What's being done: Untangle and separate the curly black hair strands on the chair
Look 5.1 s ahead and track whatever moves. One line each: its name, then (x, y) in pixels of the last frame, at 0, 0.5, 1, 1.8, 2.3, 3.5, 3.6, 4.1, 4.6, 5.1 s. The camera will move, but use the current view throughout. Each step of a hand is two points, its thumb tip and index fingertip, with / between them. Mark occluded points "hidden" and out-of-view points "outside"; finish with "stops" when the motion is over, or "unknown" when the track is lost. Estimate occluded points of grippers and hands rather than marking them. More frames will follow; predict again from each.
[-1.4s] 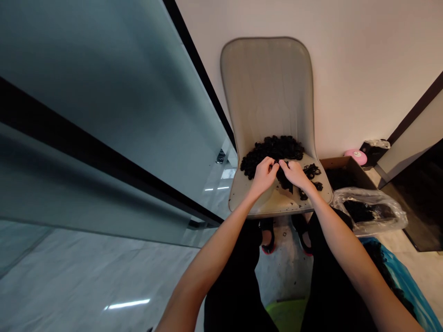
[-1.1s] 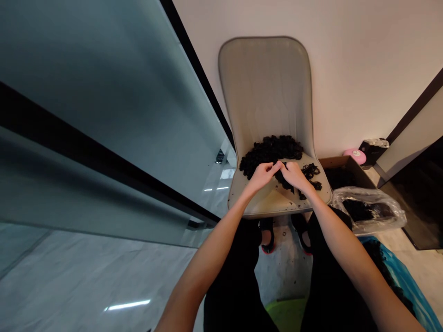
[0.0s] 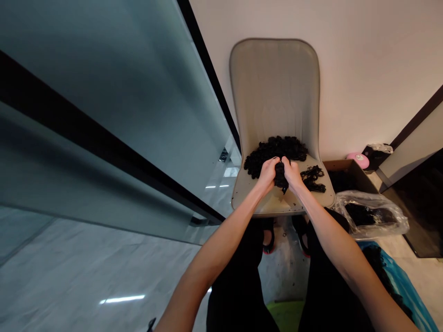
tangled bunch of curly black strands: (280, 176) (280, 172) (289, 176) (297, 181) (296, 179) (298, 178) (298, 177) (295, 181) (281, 185) (289, 187)
left hand: (280, 157)/(279, 164) (279, 155)/(278, 161) (288, 156)/(283, 166) (299, 167)/(285, 176) (299, 157)/(294, 169) (291, 169)/(288, 164) (292, 169)/(290, 164) (296, 163)/(288, 165) (282, 165)/(277, 170) (287, 176)/(282, 175)
right hand: (283, 154)/(283, 168) (285, 153)/(281, 165) (289, 150)/(295, 168) (290, 163)/(301, 174) (295, 153)/(296, 168) (296, 158)/(293, 173) (293, 159)/(293, 174) (291, 158)/(293, 176) (286, 165)/(296, 184) (282, 168)/(289, 184)

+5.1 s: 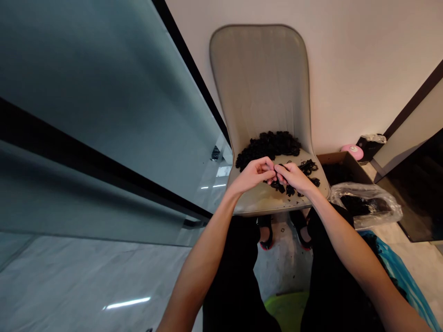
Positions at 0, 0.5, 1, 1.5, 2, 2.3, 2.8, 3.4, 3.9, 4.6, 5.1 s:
tangled bunch of curly black strands: (280, 184) (283, 177) (278, 176) (283, 169) (283, 172) (283, 172) (281, 176) (282, 176) (284, 180) (280, 177) (284, 175)
left hand: (278, 173)/(273, 172) (274, 177)/(276, 172) (271, 164)/(267, 162) (275, 162)/(272, 157) (278, 166)/(277, 162) (276, 168)/(275, 168) (276, 167)/(278, 166) (275, 166)/(277, 163) (276, 167)/(277, 164) (266, 149)/(267, 157) (276, 164)/(278, 161)
right hand: (272, 165)/(280, 181) (275, 165)/(276, 177) (272, 167)/(276, 177) (279, 154)/(277, 165) (278, 152)/(280, 168) (274, 157)/(276, 170) (275, 156)/(281, 172) (277, 154)/(279, 171) (274, 156)/(281, 169) (272, 152)/(277, 168) (278, 152)/(281, 170)

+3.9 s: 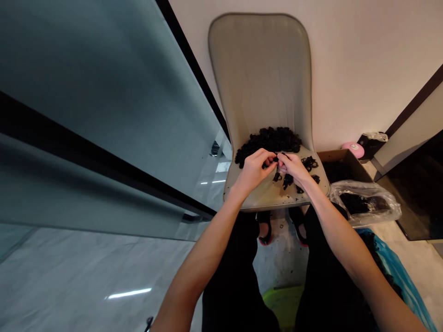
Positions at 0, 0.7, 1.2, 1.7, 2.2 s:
left hand: (275, 163)/(277, 160) (266, 144)/(267, 153) (276, 160)/(278, 157) (279, 163)/(275, 163) (261, 144)/(261, 158)

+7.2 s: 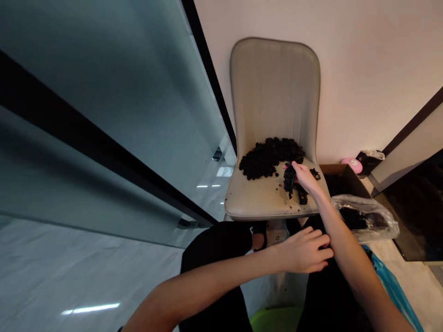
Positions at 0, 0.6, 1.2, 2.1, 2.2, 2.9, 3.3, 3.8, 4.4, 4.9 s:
tangled bunch of curly black strands: (291, 179) (293, 178) (285, 182) (280, 180) (280, 180) (284, 178) (282, 177) (280, 170) (281, 173) (284, 174)
left hand: (328, 265)/(328, 254) (296, 198)/(295, 200) (287, 170)/(276, 181) (284, 164)/(274, 176) (285, 164)/(275, 176) (289, 162)/(287, 173) (285, 159)/(281, 167) (276, 151)/(281, 160) (276, 154)/(277, 160) (280, 159)/(273, 168)
right hand: (291, 161)/(282, 169) (291, 161)/(285, 172) (287, 160)/(283, 176) (279, 160)/(279, 174) (280, 159)/(283, 173) (287, 157)/(288, 171) (288, 156)/(287, 170) (288, 152)/(284, 167) (284, 156)/(279, 166) (278, 162)/(282, 174)

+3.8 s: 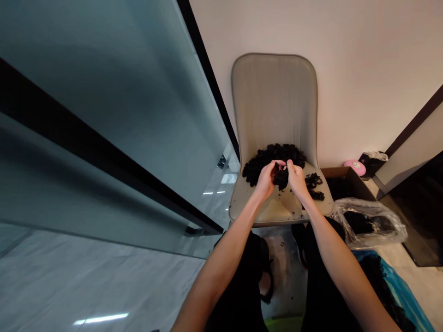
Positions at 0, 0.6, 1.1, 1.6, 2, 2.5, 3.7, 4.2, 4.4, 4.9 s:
tangled bunch of curly black strands: (280, 176) (282, 179) (285, 180) (289, 184) (288, 183) (285, 181) (293, 188) stops
left hand: (275, 158)/(281, 166) (276, 161)/(278, 166) (280, 166)/(274, 175) (283, 180)/(281, 176) (282, 172)/(275, 175) (280, 165)/(278, 170) (285, 180)/(283, 178) (285, 177)/(282, 188) (284, 176)/(278, 188) (274, 163)/(276, 182)
right hand: (288, 158)/(285, 173) (284, 162)/(279, 172) (278, 169)/(283, 180) (280, 173)/(286, 182) (279, 169)/(285, 180) (282, 164)/(283, 176) (281, 172)/(287, 185) (282, 172)/(289, 186) (281, 173)/(289, 187) (286, 166)/(290, 183)

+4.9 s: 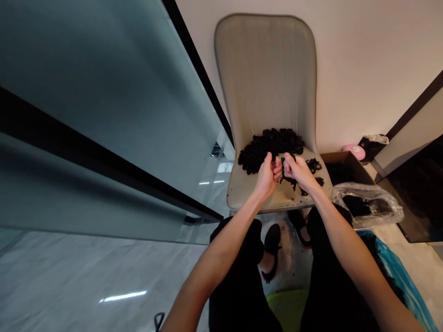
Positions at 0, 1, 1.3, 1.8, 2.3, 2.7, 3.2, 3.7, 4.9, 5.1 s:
tangled bunch of curly black strands: (287, 175) (293, 161) (290, 162) (292, 160) (295, 162) (291, 165) (285, 171) (282, 174) (288, 174) (287, 173)
left hand: (270, 148)/(273, 168) (278, 159)/(276, 161) (276, 158)/(278, 162) (275, 159)/(274, 162) (279, 169)/(279, 171) (278, 168)/(275, 175) (274, 165)/(272, 170) (272, 163)/(269, 168) (277, 173)/(274, 181) (276, 172)/(275, 181)
right hand: (283, 151)/(288, 170) (280, 161)/(276, 157) (277, 163)/(276, 160) (275, 163)/(278, 160) (276, 170)/(281, 167) (274, 174)/(276, 170) (274, 162)/(277, 166) (274, 158)/(277, 162) (277, 169)/(280, 171) (274, 169)/(278, 170)

